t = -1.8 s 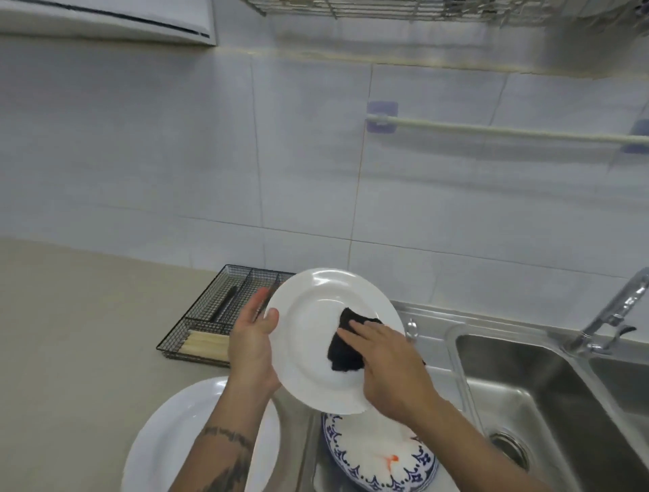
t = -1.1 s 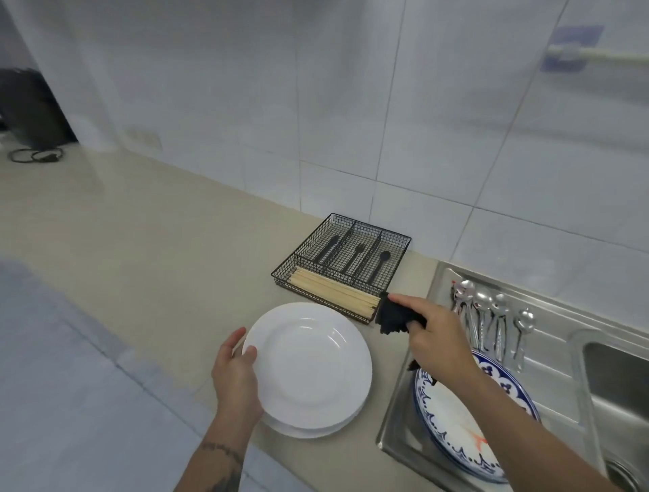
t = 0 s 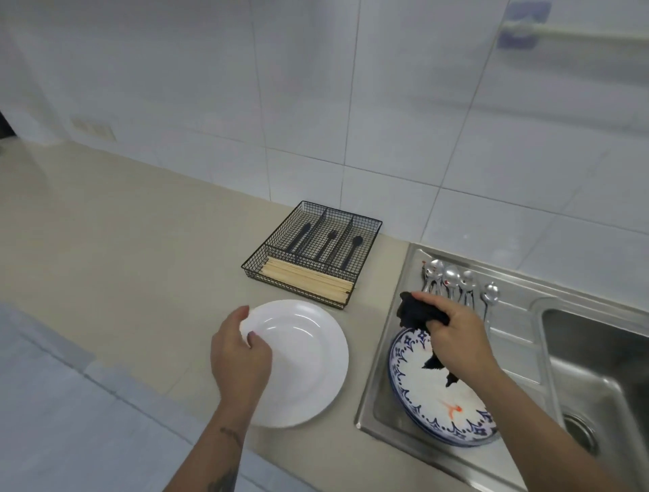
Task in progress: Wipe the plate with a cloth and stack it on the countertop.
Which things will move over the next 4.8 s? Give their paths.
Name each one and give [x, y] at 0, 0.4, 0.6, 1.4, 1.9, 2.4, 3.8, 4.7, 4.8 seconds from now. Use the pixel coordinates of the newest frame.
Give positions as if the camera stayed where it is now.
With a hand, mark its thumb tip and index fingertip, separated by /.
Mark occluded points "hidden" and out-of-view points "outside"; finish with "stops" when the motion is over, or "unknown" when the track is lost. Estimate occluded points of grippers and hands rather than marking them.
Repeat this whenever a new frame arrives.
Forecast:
black cloth: [421, 317] [493, 345] [519, 371] [531, 381] [584, 365] outside outside [631, 362] [594, 355]
blue-patterned plate: [446, 385] [446, 385] [449, 381] [462, 374] [476, 357] [620, 349] outside [642, 356] [628, 352]
left hand: [249, 337]/[246, 307] [402, 365]/[394, 336] [400, 374]/[388, 340] [402, 343]/[394, 329] [415, 335]/[404, 317] [541, 316]/[547, 286] outside [565, 306]/[573, 282] [552, 303]/[561, 280]
right hand: [434, 323]/[412, 293] [506, 358]/[485, 320] [534, 385]/[509, 346] [548, 393]/[522, 358] [595, 380]/[581, 341] outside outside [638, 388]/[636, 339] [602, 386]/[588, 332]

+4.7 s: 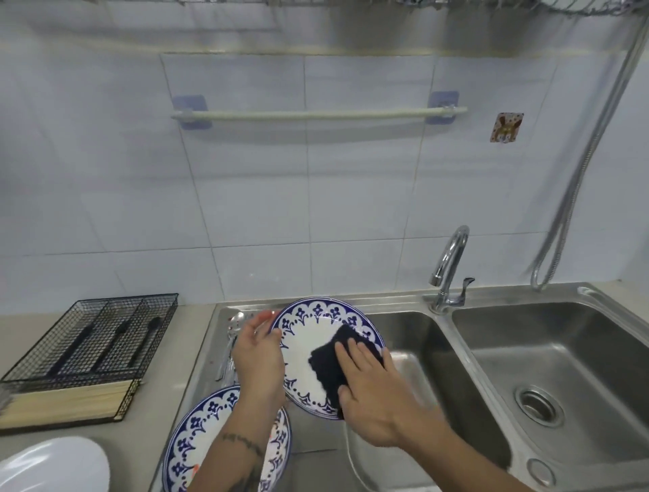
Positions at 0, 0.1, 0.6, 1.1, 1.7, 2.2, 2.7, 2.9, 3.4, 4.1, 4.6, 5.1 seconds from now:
black cloth: [336, 360] [302, 370] [219, 378] [245, 355] [237, 350] [190, 363] [220, 364] [232, 363] [240, 330] [295, 321] [245, 286] [248, 308]
blue-patterned plate: [327, 357] [317, 358] [247, 373] [207, 374] [216, 366] [211, 329] [210, 335] [206, 351] [207, 367] [236, 317] [237, 335] [219, 341]
left hand: [281, 333]/[277, 312] [270, 336]/[266, 314] [198, 344]/[192, 323] [160, 337]/[150, 316] [167, 327]/[154, 308] [146, 330]/[142, 314] [152, 347]/[156, 319] [174, 365]/[178, 328] [191, 335]/[194, 302] [190, 302]/[185, 274] [216, 306]/[209, 272] [206, 316]/[196, 265]
right hand: [340, 382]/[338, 338] [309, 397]/[298, 351] [213, 411]/[214, 362] [238, 393]/[252, 341] [232, 376]/[244, 329] [208, 403]/[194, 352] [253, 381]/[231, 362] [260, 381]/[237, 363] [266, 360]/[252, 307] [296, 332]/[308, 288] [246, 305]/[255, 262] [261, 294]/[239, 268]

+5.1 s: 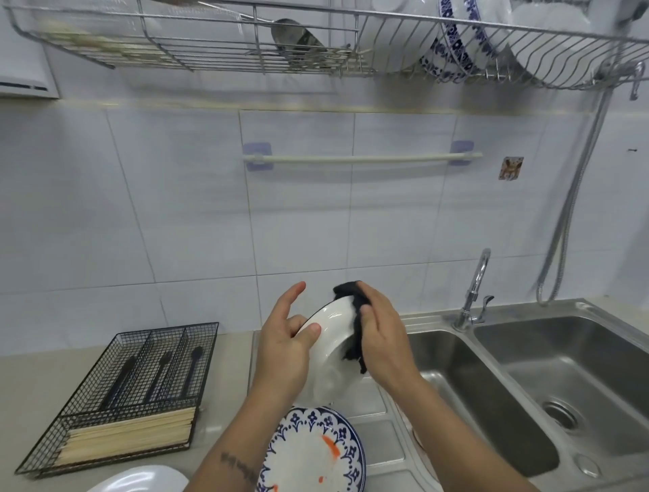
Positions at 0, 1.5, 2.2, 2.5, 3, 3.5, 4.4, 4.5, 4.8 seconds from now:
black cloth: [354, 317] [291, 385] [162, 464] outside [159, 472] [184, 468] [258, 429] [278, 421] [346, 422]
blue-patterned plate: [331, 347] [317, 402] [207, 456] outside outside outside stops
left hand: [313, 326]/[307, 282] [270, 387]/[264, 343] [134, 449]/[123, 409] outside outside outside outside outside/[164, 461] [269, 487]/[248, 452]
right hand: [364, 305]/[343, 283] [280, 423]/[268, 373] outside/[143, 434] outside [192, 456]/[146, 444] [213, 458]/[170, 445] [278, 427]/[246, 403] [296, 421]/[265, 393] [363, 429]/[337, 399]

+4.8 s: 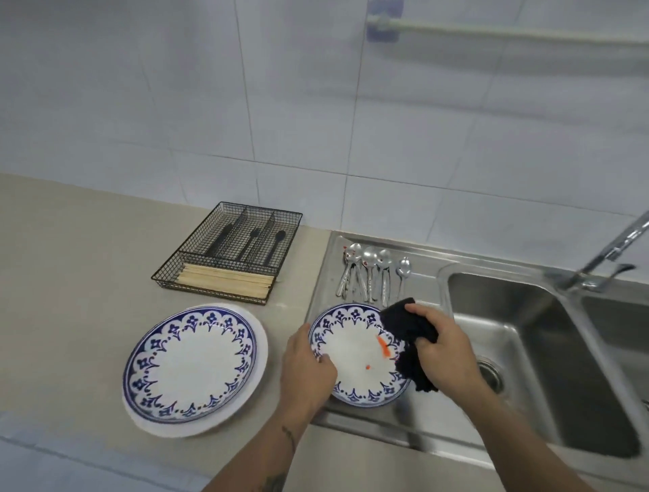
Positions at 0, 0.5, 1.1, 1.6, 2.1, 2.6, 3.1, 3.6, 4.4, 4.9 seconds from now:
black cloth: [408, 331] [478, 357] [560, 343] [591, 345] [592, 349] [599, 351] [603, 318] [508, 330] [402, 292] [371, 272]
blue-patterned plate: [359, 354] [384, 351] [492, 323] [572, 292] [612, 283] [637, 281] [579, 306] [548, 316] [388, 293] [363, 291]
left hand: [325, 355]/[312, 324] [329, 345]/[309, 324] [421, 300]/[414, 270] [491, 261]/[503, 232] [525, 257]/[551, 226] [545, 253]/[573, 223] [487, 288]/[490, 253] [464, 296]/[455, 264] [343, 268]/[341, 239] [326, 262]/[326, 231]
right hand: [423, 343]/[405, 308] [494, 370]/[471, 334] [577, 359]/[561, 322] [601, 360]/[598, 321] [602, 366]/[599, 326] [609, 368]/[607, 328] [626, 342]/[611, 299] [517, 348]/[493, 309] [397, 310]/[402, 273] [368, 289]/[372, 251]

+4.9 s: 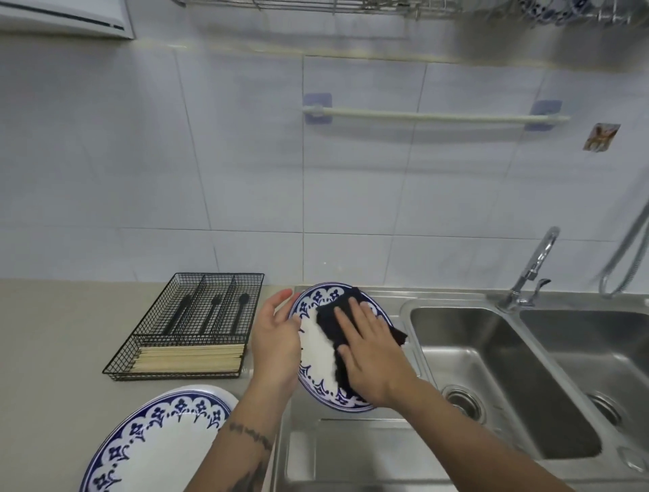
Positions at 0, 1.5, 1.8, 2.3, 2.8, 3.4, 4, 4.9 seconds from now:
black cloth: [343, 325] [339, 357] [316, 345] [343, 348] [366, 349] [375, 299] [380, 339] [369, 283]
blue-patterned plate: [342, 347] [325, 331] [317, 308] [316, 328] [338, 338] [355, 339] [358, 309] [347, 319]
left hand: [300, 323]/[296, 293] [282, 312]/[274, 288] [269, 309]/[260, 286] [278, 322]/[275, 311] [325, 335]/[336, 310] [333, 304]/[331, 284] [330, 294]/[328, 278] [329, 290]/[321, 257]
right hand: [343, 343]/[340, 305] [351, 363]/[337, 335] [330, 372]/[314, 333] [353, 346]/[341, 335] [374, 343]/[354, 326] [385, 321]/[377, 280] [388, 347]/[393, 308] [385, 261]/[363, 253]

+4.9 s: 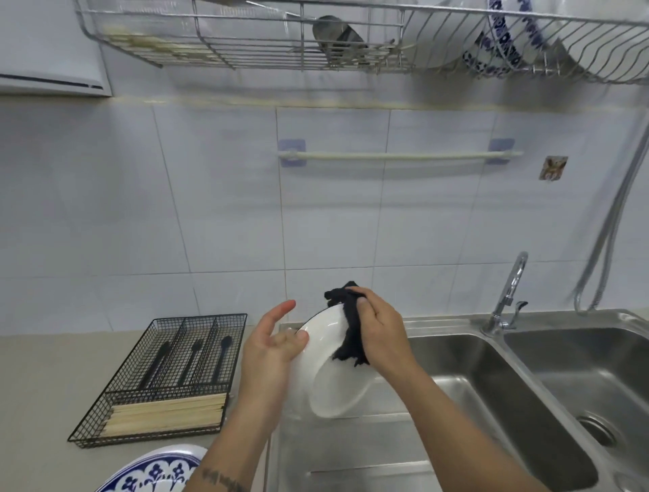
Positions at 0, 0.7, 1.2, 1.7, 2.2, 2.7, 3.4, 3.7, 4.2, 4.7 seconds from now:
black cloth: [349, 323] [333, 381] [349, 385] [302, 387] [199, 486] [190, 490] [235, 458] [277, 450] [310, 469] [310, 469]
blue-patterned plate: [152, 476] [152, 476] [152, 476] [152, 476] [152, 476] [152, 476] [152, 476] [152, 476] [152, 476] outside
blue-patterned plate: [330, 361] [329, 346] [319, 370] [298, 405] [164, 488] outside outside outside outside outside
left hand: [308, 333]/[299, 300] [288, 332]/[277, 308] [281, 366]/[269, 321] [251, 384]/[241, 350] outside/[73, 467] outside outside outside outside outside
right hand: [363, 300]/[341, 292] [351, 391]/[339, 376] [354, 392]/[335, 367] [296, 423]/[285, 371] [218, 485]/[175, 472] [207, 491]/[165, 476] [248, 473]/[218, 441] [286, 468]/[267, 432] [213, 483]/[215, 443] outside/[206, 472]

